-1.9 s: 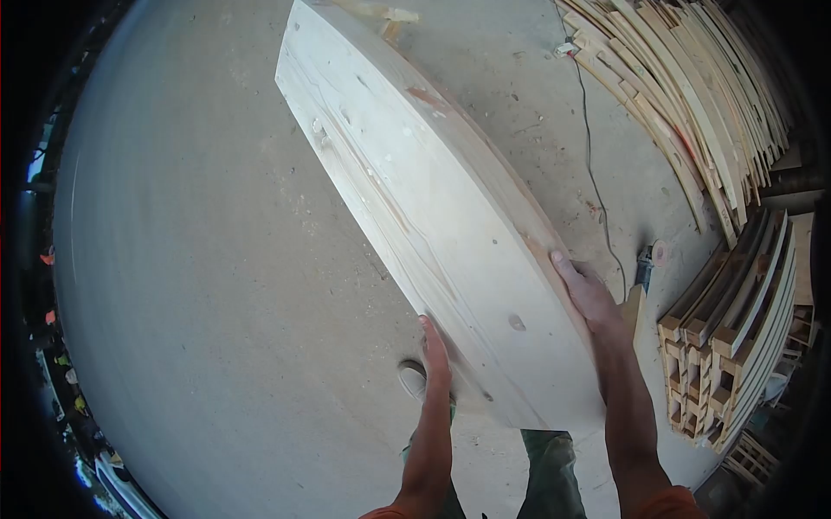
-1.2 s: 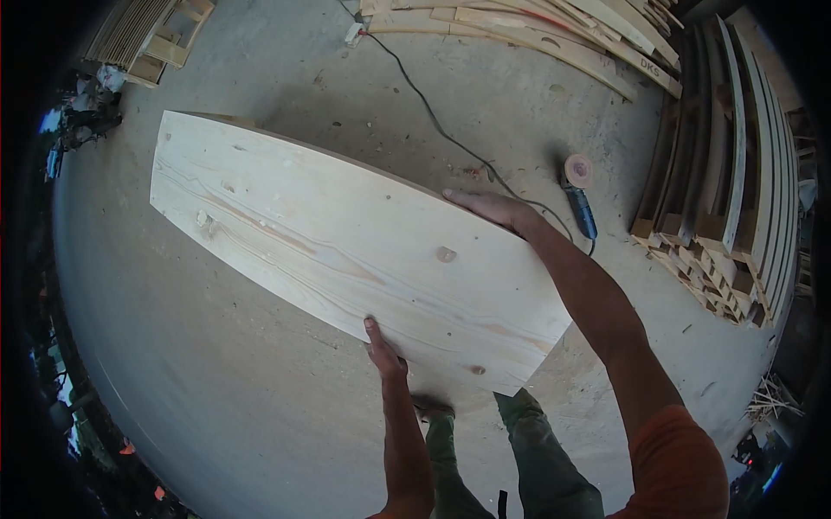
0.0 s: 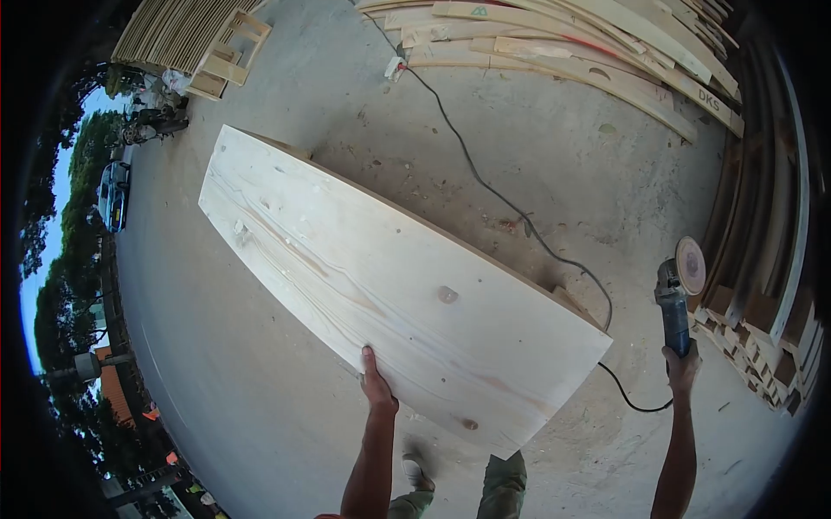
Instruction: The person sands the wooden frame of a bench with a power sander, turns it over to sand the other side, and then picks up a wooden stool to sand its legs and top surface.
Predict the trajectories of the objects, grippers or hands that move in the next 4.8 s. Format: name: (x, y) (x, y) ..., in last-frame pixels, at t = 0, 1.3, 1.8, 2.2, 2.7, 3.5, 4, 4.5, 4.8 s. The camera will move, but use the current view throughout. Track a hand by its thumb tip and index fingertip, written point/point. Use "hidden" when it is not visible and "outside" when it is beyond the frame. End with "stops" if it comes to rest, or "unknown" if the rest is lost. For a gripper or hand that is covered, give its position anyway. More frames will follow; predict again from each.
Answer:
blue corded disc sander: (674, 298) outside hidden hidden (197, 330) (280, 259) (268, 256) (267, 225) (267, 223)
left hand: (365, 348)/(376, 346) outside unknown

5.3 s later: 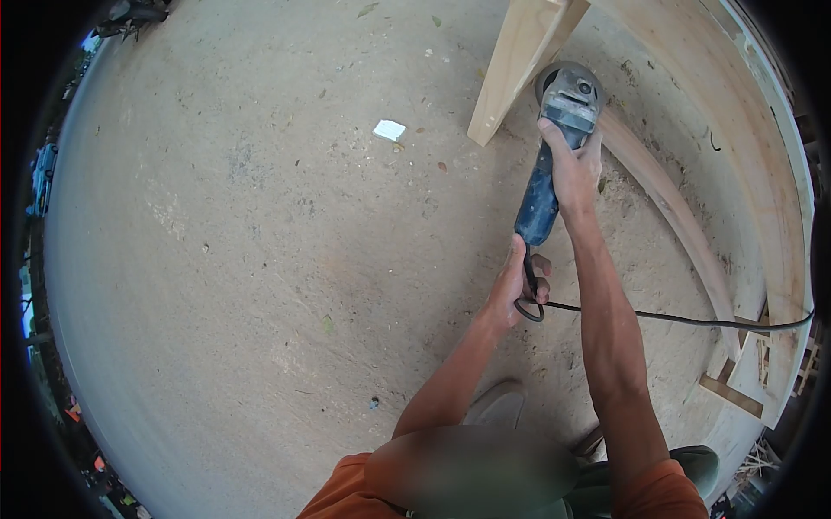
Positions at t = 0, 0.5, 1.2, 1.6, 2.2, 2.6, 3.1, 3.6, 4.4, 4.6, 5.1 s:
blue corded disc sander: (556, 149) (554, 153) (644, 252) (692, 319) (707, 360) (712, 376) (715, 383) (702, 386) (724, 388) stops
left hand: (511, 235)/(541, 261) (514, 235)/(537, 250) (587, 315)/(592, 338) (638, 356)/(634, 380) (660, 385)/(648, 403) (674, 392)/(661, 406) (682, 396)/(671, 407) (659, 427)/(650, 420) unknown
right hand: (543, 122)/(575, 124) (541, 131)/(577, 130) (649, 246)/(667, 238) (703, 314)/(706, 307) (718, 365)/(716, 353) (725, 380)/(722, 370) (728, 386)/(724, 376) (717, 396)/(716, 376) (736, 391)/(729, 379) stops

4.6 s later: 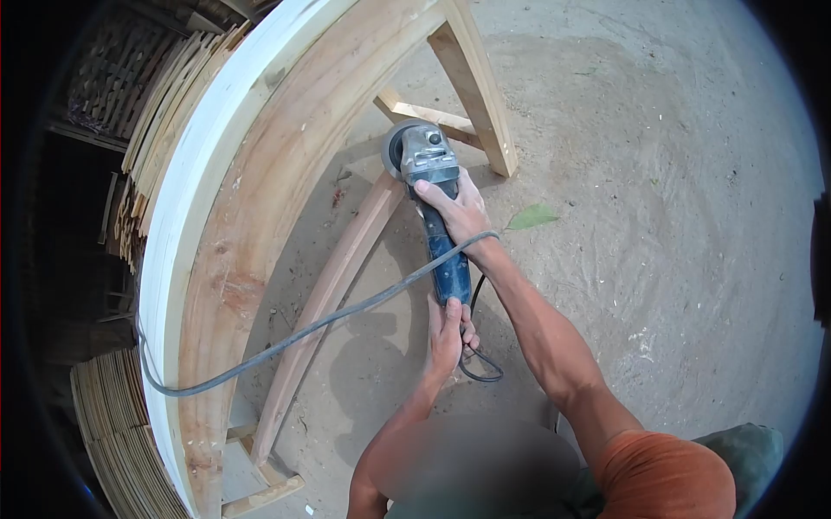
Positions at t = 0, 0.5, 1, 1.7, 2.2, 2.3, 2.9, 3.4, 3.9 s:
blue corded disc sander: (436, 208) (446, 199) (440, 217) (368, 350) (312, 426) (303, 437) (322, 501) outside hidden
left hand: (450, 297)/(456, 293) (465, 286)/(464, 284) (465, 300)/(463, 302) (418, 412)/(416, 399) (368, 460)/(376, 452) (360, 466)/(370, 461) outside/(384, 509) outside/(406, 517) unknown
right hand: (418, 184)/(434, 173) (432, 175)/(450, 165) (428, 194)/(437, 186) (342, 359)/(356, 331) (291, 442)/(300, 414) (285, 455)/(291, 426) outside/(300, 490) outside unknown

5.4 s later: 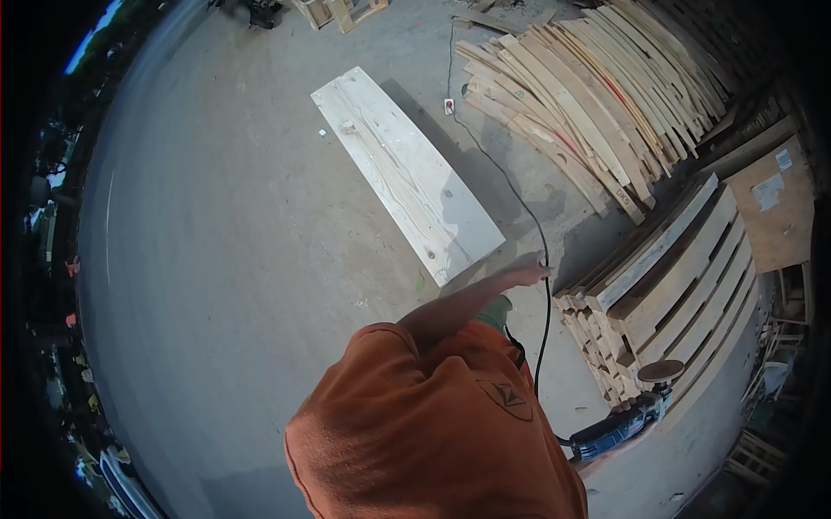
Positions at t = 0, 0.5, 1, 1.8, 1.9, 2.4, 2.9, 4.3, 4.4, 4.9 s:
long wooden bench: (405, 175) (405, 175) (405, 175) (405, 175) (405, 175) (405, 175) (405, 175) (400, 172) (399, 172) (382, 121)
blue corded disc sander: (626, 422) (670, 254) (601, 102) (542, 115) (540, 121) (526, 145) (525, 152) (513, 138) stops
left hand: (553, 270)/(547, 266) (607, 251)/(601, 254) (624, 134)/(604, 136) (497, 157)/(475, 156) (473, 172)/(453, 171) (460, 185)/(444, 184) (460, 187)/(444, 186) (431, 288)/(431, 284) (428, 284)/(430, 284) (389, 191)/(373, 195)
right hand: (655, 419)/(647, 396) (691, 240)/(669, 232) (602, 100)/(594, 110) (546, 132)/(548, 130) (544, 136)/(546, 134) (530, 159)/(532, 155) (528, 163)/(530, 157) (487, 218)/(486, 226) (487, 223)/(482, 236) (459, 89)/(443, 111)

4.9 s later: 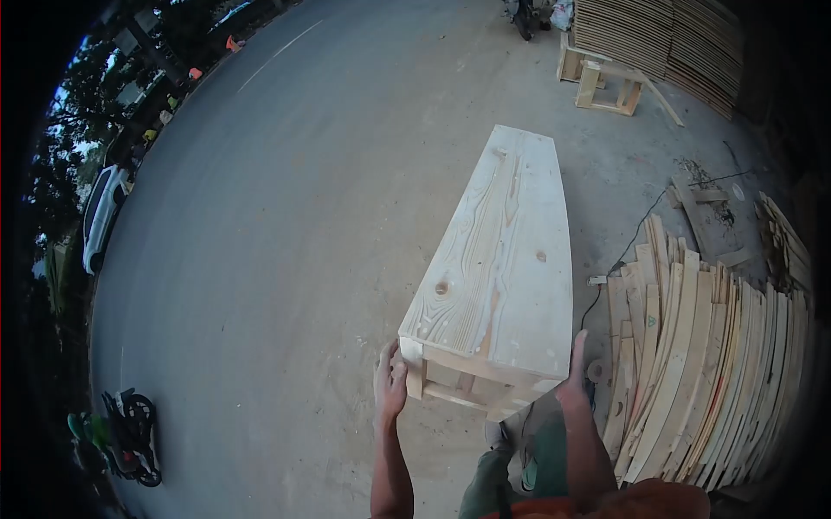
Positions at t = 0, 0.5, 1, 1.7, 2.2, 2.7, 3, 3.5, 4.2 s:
long wooden bench: (500, 259) (557, 132) (572, 71) (571, 53) (546, 49) (442, 96) (397, 143) (382, 134) (367, 171)
left hand: (403, 360)/(393, 341) (516, 67)/(496, 81) (528, 9)/(532, 24) outside/(534, 2) outside outside outside/(383, 31) outside/(363, 12) (264, 90)/(271, 108)
right hand: (584, 332)/(548, 329) (635, 93)/(634, 105) (617, 25)/(620, 35) (620, 17)/(614, 27) outside outside outside outside (364, 8)/(350, 21)

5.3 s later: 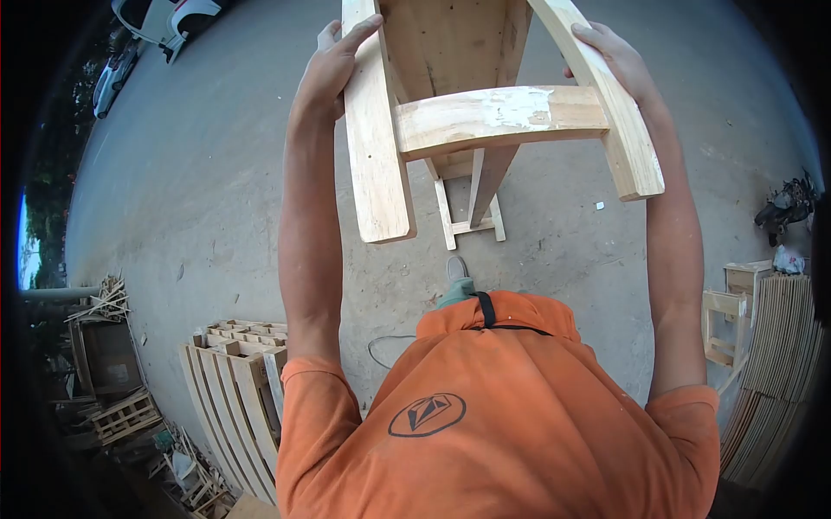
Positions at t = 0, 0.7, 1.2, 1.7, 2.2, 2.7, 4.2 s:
long wooden bench: (467, 91) (480, 53) (491, 53) (516, 48) (518, 37) (517, 18) (345, 52)
left hand: (371, 21)/(348, 24) outside/(383, 3) outside outside outside outside outside/(292, 9)
right hand: (575, 24)/(571, 29) outside outside outside (596, 9)/outside outside outside

